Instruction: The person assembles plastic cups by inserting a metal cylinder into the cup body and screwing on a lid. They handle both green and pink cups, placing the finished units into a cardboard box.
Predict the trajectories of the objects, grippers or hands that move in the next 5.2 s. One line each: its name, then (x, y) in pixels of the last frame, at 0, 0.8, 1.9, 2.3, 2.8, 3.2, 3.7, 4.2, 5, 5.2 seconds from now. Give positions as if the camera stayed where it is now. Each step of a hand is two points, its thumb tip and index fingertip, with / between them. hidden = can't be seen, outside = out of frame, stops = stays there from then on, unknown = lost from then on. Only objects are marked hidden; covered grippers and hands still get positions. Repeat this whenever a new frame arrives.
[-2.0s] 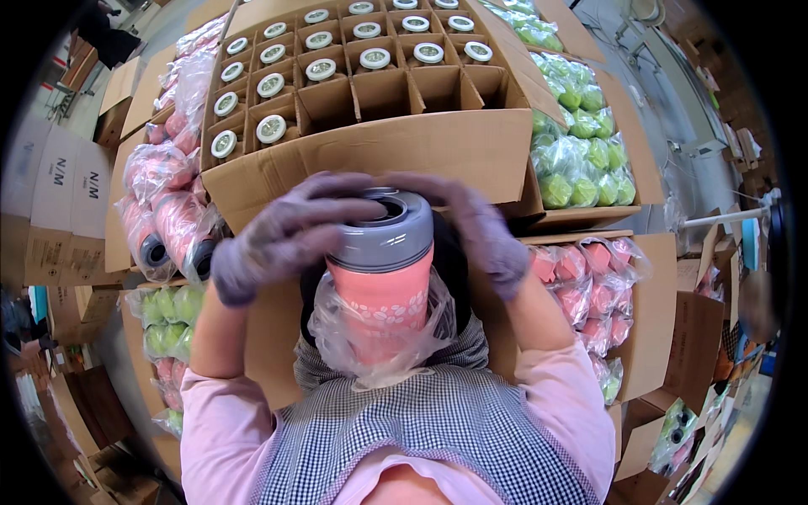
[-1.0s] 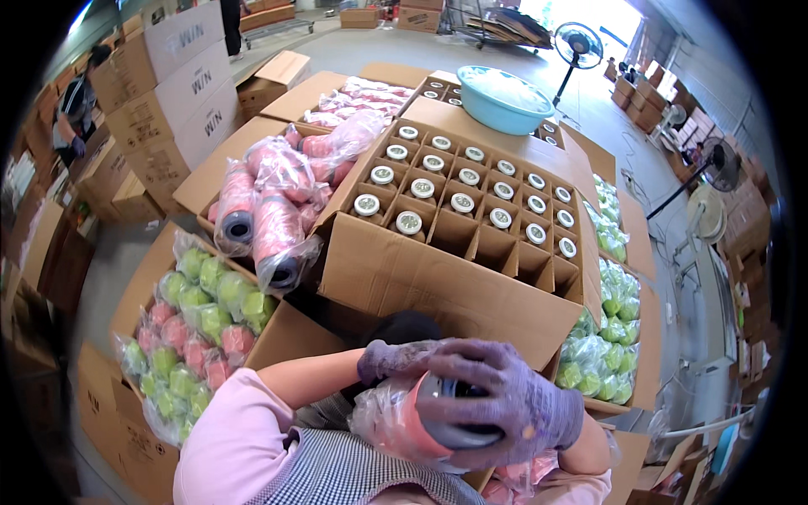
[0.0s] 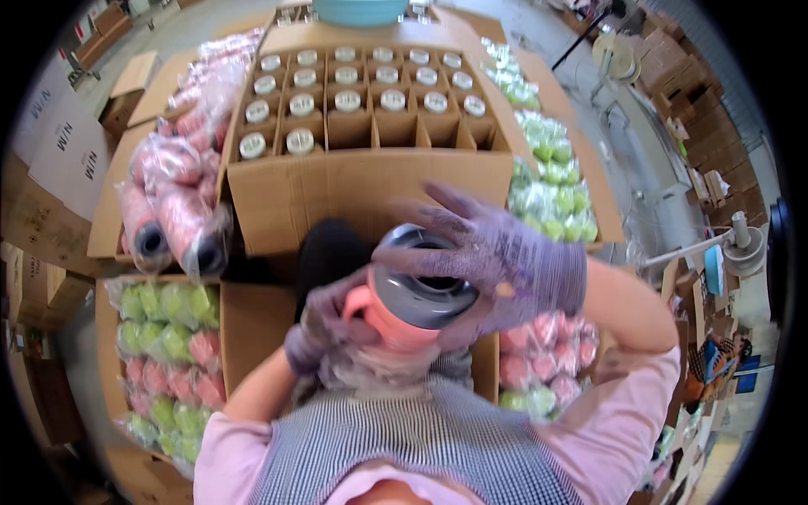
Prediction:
pink cup body: (394, 323) (414, 318) (402, 339) (404, 326) (395, 327) (442, 301) (550, 344) (609, 375) (569, 374) (572, 382)
gray screw lid: (423, 275) (435, 266) (433, 298) (432, 277) (410, 260) (492, 254) (576, 357) hidden hidden hidden
clear plastic bag: (376, 364) (397, 366) (382, 373) (382, 365) (371, 326) (464, 297) (563, 364) (612, 379) (577, 372) (583, 381)
left hand: (386, 331)/(400, 266) (410, 334)/(395, 264) (369, 300)/(383, 283) (356, 336)/(359, 260) (289, 164)/(310, 115) (395, 311)/(389, 283) (570, 348)/(617, 327) (579, 310)/(616, 283) (477, 249)/(485, 234) (452, 216)/(455, 210)
right hand: (445, 332)/(386, 245) (432, 294)/(400, 229) (459, 301)/(421, 270) (452, 274)/(431, 256) (425, 281)/(422, 255) (543, 242)/(574, 225) (565, 350)/(582, 326) (598, 393)/(597, 397) (544, 396)/(546, 396) (560, 399)/(561, 401)

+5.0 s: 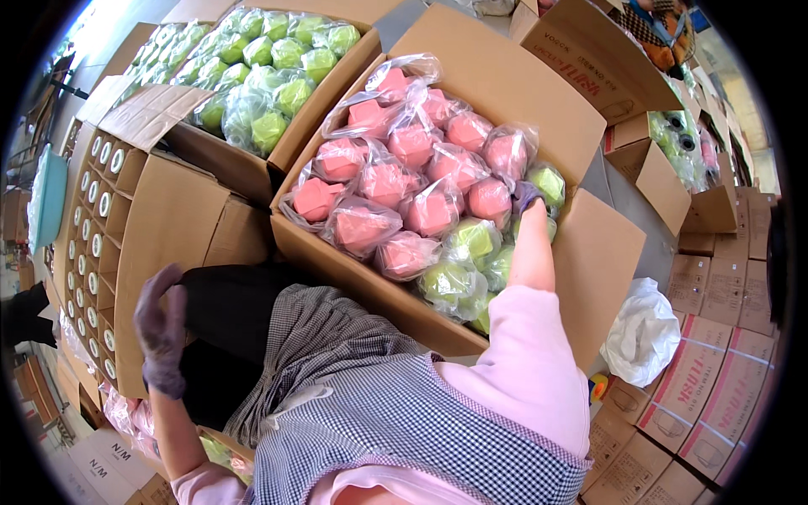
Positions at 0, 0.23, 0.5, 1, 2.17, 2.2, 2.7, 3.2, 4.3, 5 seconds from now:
pink cup body: (468, 130) (468, 130) (468, 130) (531, 139) (439, 61) (410, 80) (215, 342) (195, 368) (202, 370) (195, 350)
gray screw lid: hidden hidden hidden hidden hidden hidden (158, 320) (142, 356) (134, 348) (91, 309)
clear plastic bag: (468, 130) (468, 130) (468, 130) (531, 139) (446, 78) (419, 96) (223, 362) (225, 391) stops
left hand: (177, 287)/(172, 266) (149, 293)/(150, 281) (174, 278)/(175, 267) (190, 307)/(189, 298) (230, 247)/(261, 224) (212, 246)/(255, 219) (236, 383)/(200, 371) (131, 374)/(127, 344) (138, 389)/(112, 349) (96, 328)/(87, 309)
right hand: (507, 198)/(510, 194) (521, 191)/(526, 189) (527, 165)/(528, 178) (495, 135)/(498, 137) (467, 132)/(467, 108) (425, 153)/(424, 127) (196, 300)/(189, 313) (126, 342)/(138, 348) (116, 276)/(111, 286) (107, 314)/(79, 302)

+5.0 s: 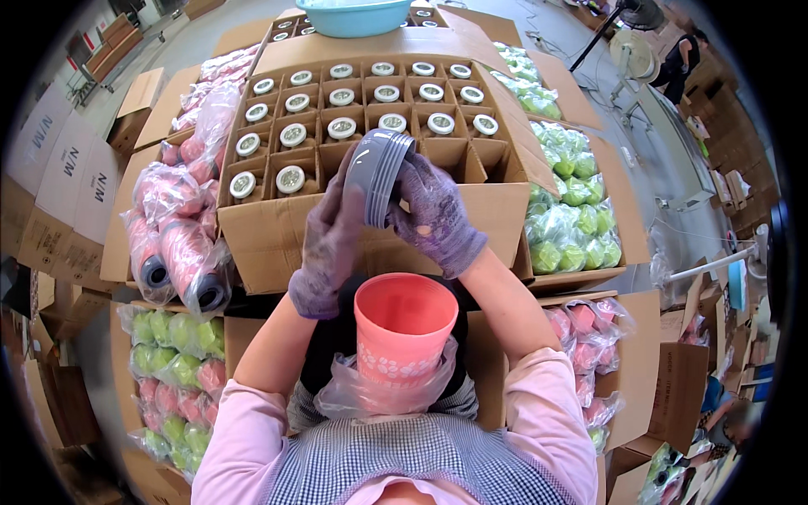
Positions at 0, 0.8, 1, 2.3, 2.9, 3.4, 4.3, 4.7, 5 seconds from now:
pink cup body: (404, 335) (404, 335) (404, 335) (404, 335) (404, 335) (404, 335) (404, 335) (399, 356) (399, 346)
gray screw lid: (379, 177) (335, 159) (340, 171) hidden (340, 217) (352, 216) (396, 285) (409, 287) (410, 281)
shiny metal cylinder: (485, 125) (486, 128) (481, 129) (348, 166) (399, 297) (398, 301) hidden hidden hidden
left hand: (375, 203)/(356, 158) (317, 191)/(289, 132) (331, 193)/(296, 139) (290, 146)/(351, 123) (332, 245)/(328, 199) (328, 224)/(335, 195) (333, 247)/(346, 216) (370, 282)/(382, 222) (376, 260)/(388, 244)
right hand: (380, 204)/(384, 155) (476, 138)/(477, 115) (474, 144)/(477, 121) (378, 240)/(366, 178) (423, 262)/(405, 233) (399, 317)/(393, 293) (492, 247)/(452, 245) (477, 257)/(442, 245) (414, 308)/(385, 266)

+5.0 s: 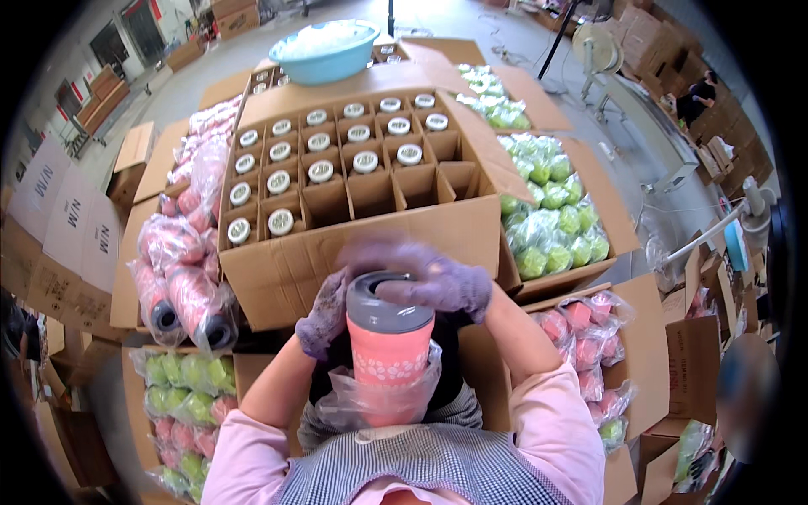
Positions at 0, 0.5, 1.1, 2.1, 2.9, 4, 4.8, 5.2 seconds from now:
pink cup body: (390, 362) (432, 393) (415, 392) (397, 401) (377, 431) (369, 421) (567, 365) (609, 322)
gray screw lid: (390, 300) (463, 363) (441, 365) (415, 347) (408, 380) (375, 336) (588, 383) hidden
clear plastic bag: (376, 399) (381, 415) (363, 419) (387, 435) (365, 451) (359, 409) (567, 365) (610, 322)
left hand: (359, 287)/(368, 272) (425, 420)/(417, 358) (414, 417)/(404, 372) (392, 390)/(366, 340) (362, 402)/(364, 346) (312, 285)/(319, 256) (553, 359)/(576, 337) (618, 378)/(619, 375)
right hand: (386, 318)/(357, 286) (465, 394)/(424, 342) (443, 413)/(397, 353) (400, 381)/(375, 329) (423, 386)/(384, 371) (369, 384)/(368, 346) (582, 378)/(591, 367) (577, 380)/(578, 378)

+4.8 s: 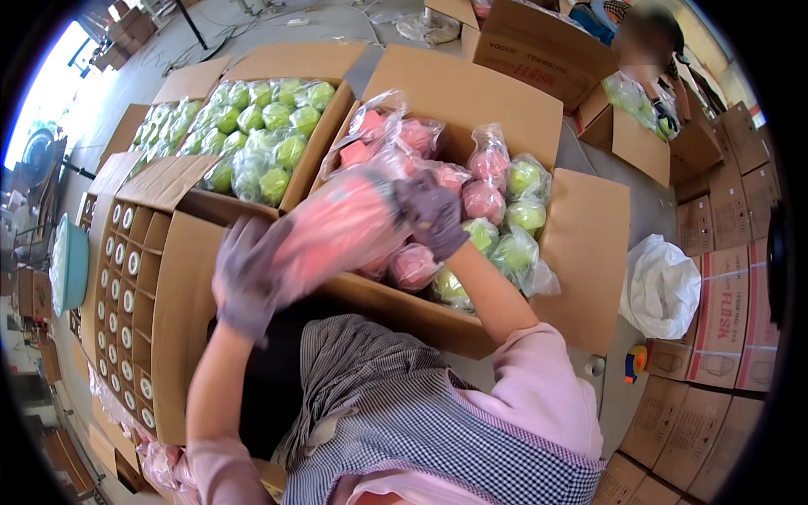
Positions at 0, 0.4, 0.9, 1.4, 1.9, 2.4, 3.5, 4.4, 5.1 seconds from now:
pink cup body: (335, 234) (398, 120) (433, 141) (445, 152) (445, 152) hidden hidden hidden hidden
clear plastic bag: (335, 234) (398, 120) (433, 141) (445, 152) (445, 152) hidden hidden hidden hidden
pink cup body: (444, 177) (444, 177) (444, 177) (444, 177) (423, 189) (410, 136) (190, 458) (211, 424) (236, 408)
gray screw lid: hidden hidden hidden hidden hidden hidden (180, 417) (179, 393) (158, 394)
clear plastic bag: (444, 177) (444, 177) (444, 177) (444, 177) (424, 190) (413, 139) (261, 426) stops
left hand: (295, 259)/(288, 219) (457, 146)/(457, 143) (357, 204)/(362, 183) (281, 324)/(278, 310) (266, 361)/(261, 350) (255, 313)/(255, 300) (166, 438)/(156, 415) (206, 454)/(158, 400) (188, 418)/(152, 387)
right hand: (399, 202)/(394, 184) (451, 181)/(452, 177) (449, 172)/(446, 172) (451, 195)/(451, 180) (457, 203)/(454, 195) (461, 163)/(455, 147) (183, 423)/(183, 419) (157, 339)/(150, 325) (130, 345)/(140, 354)

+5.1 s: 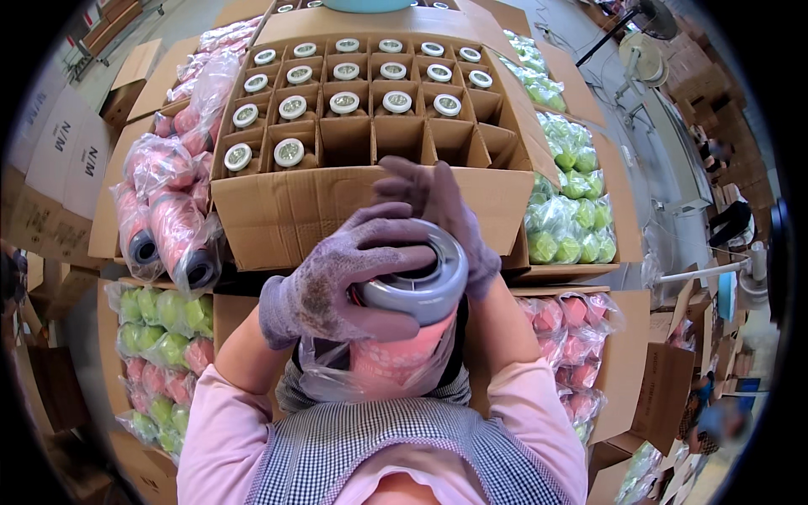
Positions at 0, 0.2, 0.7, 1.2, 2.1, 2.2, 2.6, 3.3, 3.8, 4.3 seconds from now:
pink cup body: (398, 350) (398, 321) (398, 321) (398, 321) (398, 321) (398, 321) (398, 321) (402, 336) (420, 370) (407, 356)
gray screw lid: (410, 269) (337, 185) (361, 231) (370, 158) (373, 227) (336, 197) (356, 200) (426, 273) (437, 281) (436, 282)
shiny metal cylinder: (446, 105) (446, 105) (444, 116) (451, 59) (421, 273) (421, 273) (394, 294) hidden hidden hidden
left hand: (401, 332)/(429, 265) (339, 214)/(331, 166) (338, 244)/(340, 185) (358, 158)/(374, 127) (360, 237)/(385, 213) (326, 209)/(325, 166) (332, 213)/(340, 177) (432, 303)/(446, 256) (450, 317)/(455, 293) (444, 309)/(452, 282)
right hand: (429, 176)/(386, 167) (421, 123)/(428, 107) (435, 128)/(431, 108) (466, 53)/(445, 8) (480, 205)/(464, 174) (434, 245)/(419, 217) (406, 314)/(381, 286) (442, 212)/(388, 226) (403, 239)/(359, 238) (429, 240)/(384, 230)

